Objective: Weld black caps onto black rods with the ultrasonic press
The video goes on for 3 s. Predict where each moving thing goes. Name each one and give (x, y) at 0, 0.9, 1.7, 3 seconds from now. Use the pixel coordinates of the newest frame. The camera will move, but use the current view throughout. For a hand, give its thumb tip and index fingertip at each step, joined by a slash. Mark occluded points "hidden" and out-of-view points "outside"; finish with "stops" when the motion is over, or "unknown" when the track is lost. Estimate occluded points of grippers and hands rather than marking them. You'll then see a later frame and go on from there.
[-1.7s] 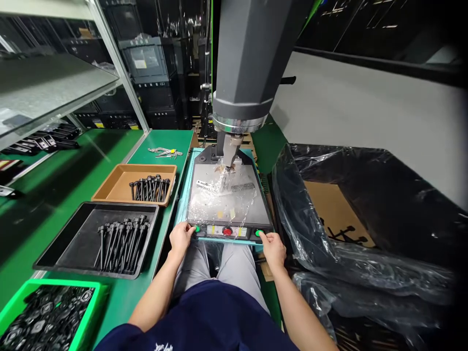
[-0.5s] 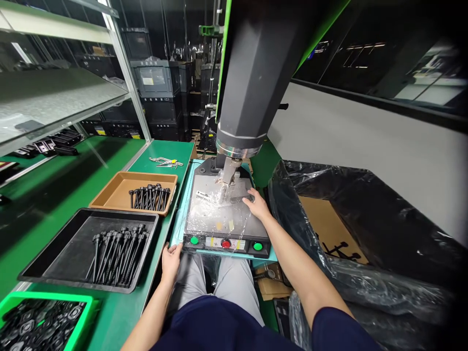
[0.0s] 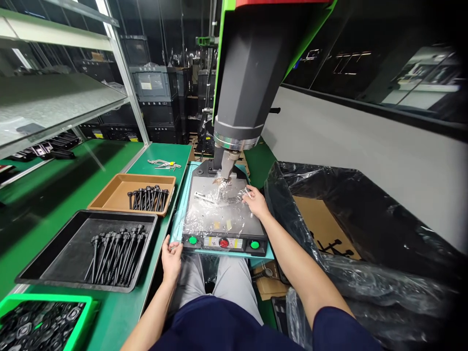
clear plastic film: (222, 207) (219, 238) (213, 236) (213, 236)
black rod: hidden hidden (222, 190) (206, 239)
left hand: (180, 243)/(168, 236) (180, 230)/(179, 226) (180, 238)/(180, 231) (207, 247)/(210, 241)

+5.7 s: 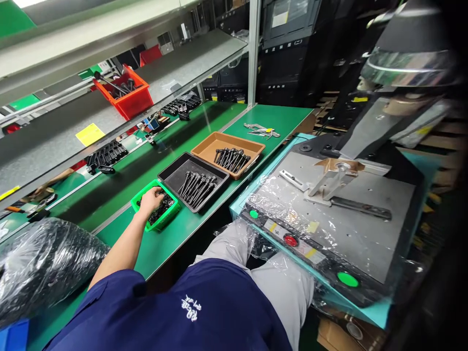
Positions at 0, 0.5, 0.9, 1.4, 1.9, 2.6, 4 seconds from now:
black rod: hidden hidden hidden (293, 247) (292, 251) (290, 253) (337, 178)
black cap: hidden (246, 198) (281, 211) (280, 228) (280, 234) (281, 238) (348, 163)
left hand: (164, 195)/(163, 191) (246, 203)/(247, 197) (280, 216)/(287, 210) (275, 233)/(284, 224) (275, 237)/(286, 229) (277, 241)/(288, 234) (347, 165)/(347, 162)

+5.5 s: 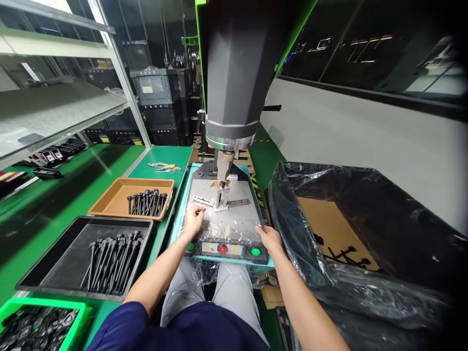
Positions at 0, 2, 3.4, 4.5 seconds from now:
clear plastic film: (223, 234) (219, 200) (215, 212) (213, 213)
left hand: (202, 211)/(205, 210) (200, 181)/(199, 178) (185, 269)/(177, 252) (181, 244)/(173, 236)
right hand: (258, 225)/(260, 226) (240, 160)/(243, 161) (263, 251)/(276, 241) (231, 221)/(236, 219)

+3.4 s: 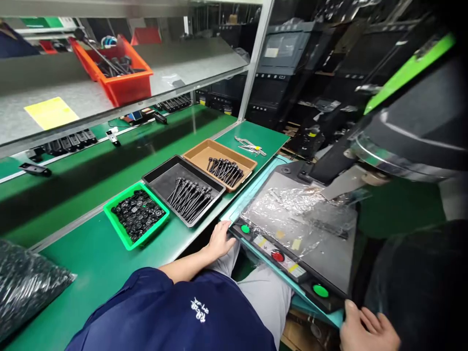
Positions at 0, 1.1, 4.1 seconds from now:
clear plastic film: (296, 214) (291, 214) (249, 230)
left hand: (234, 240)/(233, 222) (240, 218)/(233, 207) (266, 244)/(272, 247)
right hand: (342, 296)/(371, 302) (314, 236)/(321, 239) (284, 234)/(281, 227)

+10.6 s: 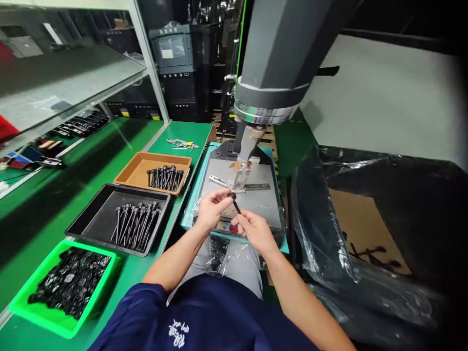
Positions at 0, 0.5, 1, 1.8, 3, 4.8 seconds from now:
clear plastic film: (223, 244) (223, 244) (223, 244) (223, 244) (238, 210) (243, 189)
black rod: (238, 209) (240, 202) (244, 175) (243, 173) hidden hidden
black cap: (233, 196) (238, 188) (247, 163) (246, 163) hidden hidden
left hand: (235, 199)/(232, 192) (240, 187)/(237, 184) (244, 167)/(246, 163) (245, 164)/(243, 164) (251, 172)/(242, 177) (207, 150)/(203, 146)
right hand: (235, 214)/(231, 214) (239, 211)/(238, 207) (251, 237)/(250, 232) (268, 238)/(264, 232) (263, 200)/(263, 191) (295, 151)/(296, 150)

